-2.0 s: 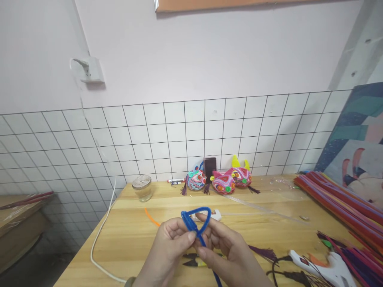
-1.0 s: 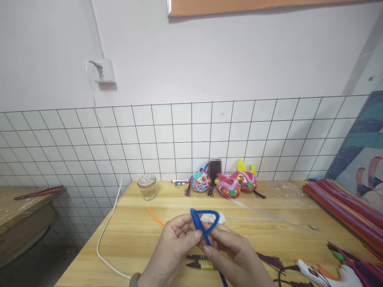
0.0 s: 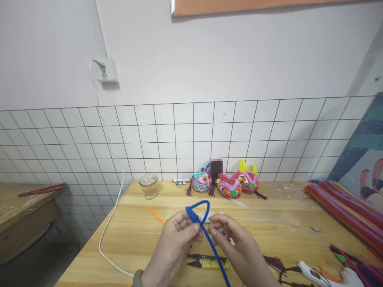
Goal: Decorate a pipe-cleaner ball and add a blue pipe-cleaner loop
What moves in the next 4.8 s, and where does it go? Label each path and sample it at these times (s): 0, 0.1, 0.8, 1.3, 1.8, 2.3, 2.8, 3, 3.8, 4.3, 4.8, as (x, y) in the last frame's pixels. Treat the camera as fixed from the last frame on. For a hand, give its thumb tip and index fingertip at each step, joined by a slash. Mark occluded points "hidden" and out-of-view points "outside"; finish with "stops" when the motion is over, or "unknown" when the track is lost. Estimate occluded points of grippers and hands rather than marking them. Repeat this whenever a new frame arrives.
left hand: (204, 224)/(202, 220) (203, 224)/(201, 220) (205, 226)/(204, 222) (204, 225)/(203, 217) (204, 226)/(203, 223) (206, 229)/(206, 223) (203, 221)/(205, 226) (205, 222)/(206, 227) (205, 224)/(208, 228) (203, 222)/(208, 224) (205, 225)/(208, 229)
right hand: (212, 229)/(208, 223) (211, 234)/(205, 229) (210, 236)/(199, 232) (213, 234)/(202, 231) (206, 236)/(198, 226) (209, 233)/(200, 228) (208, 233)/(200, 228) (208, 232)/(201, 231) stops

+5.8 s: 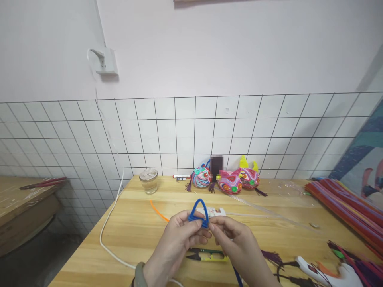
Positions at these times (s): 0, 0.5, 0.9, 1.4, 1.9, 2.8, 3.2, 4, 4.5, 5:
left hand: (204, 220)/(205, 217) (211, 226)/(207, 223) (207, 222)/(202, 220) (204, 222)/(200, 219) (214, 230)/(209, 227) (210, 224)/(211, 222) (211, 223)/(212, 221) (211, 226)/(212, 224) (211, 227)/(205, 211) (209, 223)/(200, 208)
right hand: (209, 224)/(205, 229) (208, 224)/(207, 229) (213, 218)/(208, 226) (212, 231)/(209, 227) (210, 226)/(215, 231) (211, 223)/(215, 223) (211, 222)/(215, 223) (211, 222)/(214, 221) (213, 220)/(217, 217) (210, 223)/(214, 217)

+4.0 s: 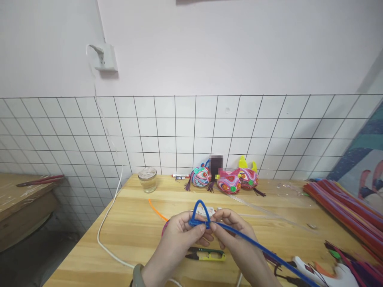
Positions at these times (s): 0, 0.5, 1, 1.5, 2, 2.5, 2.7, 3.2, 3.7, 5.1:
left hand: (210, 226)/(210, 224) (210, 227)/(204, 211) (207, 223)/(199, 208) (208, 223)/(199, 205) (209, 225)/(198, 205) (208, 222)/(197, 205) (208, 223)/(197, 205) (208, 224)/(196, 205) (209, 224)/(197, 206) (201, 220)/(195, 207)
right hand: (209, 222)/(213, 221) (212, 220)/(216, 217) (209, 222)/(213, 216) (210, 221)/(214, 214) (208, 222)/(212, 215) (209, 220)/(213, 214) (209, 220)/(213, 214) (210, 221)/(214, 213) (213, 225)/(214, 209) (210, 221)/(206, 212)

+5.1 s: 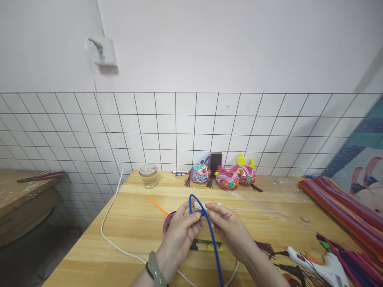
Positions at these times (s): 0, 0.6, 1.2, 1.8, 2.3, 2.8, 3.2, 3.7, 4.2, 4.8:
blue pipe cleaner: (202, 213) (200, 215) (203, 216) (205, 218) (200, 222) (201, 217) (205, 212) (204, 210) (202, 208) (205, 211)
left hand: (201, 213)/(195, 202) (203, 213)/(191, 197) (207, 214)/(194, 197) (210, 217)/(197, 199) (212, 219)/(198, 200) (213, 217)/(197, 198) (204, 210)/(202, 203) (200, 207)/(202, 209) (198, 206)/(200, 207) (200, 208)/(204, 209)
right hand: (209, 214)/(206, 206) (206, 219)/(205, 205) (209, 217)/(203, 213) (212, 219)/(205, 216) (210, 218)/(208, 219) (211, 216)/(209, 217) (213, 211)/(213, 211) (214, 210)/(212, 209) (218, 204)/(209, 206) (216, 208)/(212, 214)

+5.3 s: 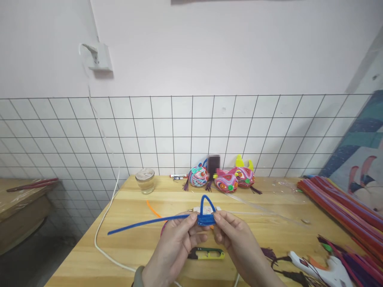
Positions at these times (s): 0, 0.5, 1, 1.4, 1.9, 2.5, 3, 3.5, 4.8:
blue pipe cleaner: (203, 218) (204, 219) (202, 217) (202, 218) (204, 217) (215, 244) (219, 261) (212, 260) (211, 244)
left hand: (198, 214)/(204, 216) (198, 214)/(204, 219) (199, 215)/(203, 215) (200, 217)/(201, 216) (203, 218)/(205, 220) (214, 242)/(214, 244) (215, 257)/(209, 238) (214, 257)/(204, 229) (207, 240)/(196, 214)
right hand: (214, 214)/(211, 220) (213, 215)/(210, 221) (213, 215)/(210, 224) (209, 218)/(204, 220) (209, 220)/(206, 224) (219, 224)/(211, 210) (215, 239)/(204, 233) (214, 245)/(205, 243) (214, 246)/(203, 253)

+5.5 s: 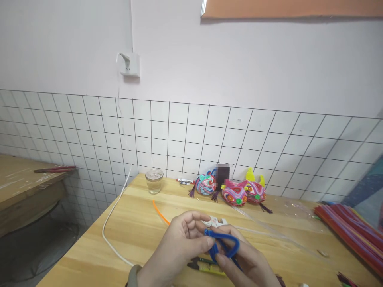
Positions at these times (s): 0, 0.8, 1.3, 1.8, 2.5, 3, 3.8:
blue pipe cleaner: (220, 246) (221, 236) (216, 231) (215, 234) (213, 232) (215, 230) (214, 236)
left hand: (218, 241)/(210, 221) (213, 227)/(215, 224) (214, 226)/(211, 229) (219, 231)/(217, 239) (215, 229)/(211, 236) (210, 219)/(215, 237) (217, 232)/(212, 241)
right hand: (217, 256)/(206, 240) (217, 245)/(208, 236) (218, 243)/(211, 231) (217, 240)/(211, 228) (217, 236)/(222, 260) (219, 234)/(225, 255) (217, 236)/(224, 264)

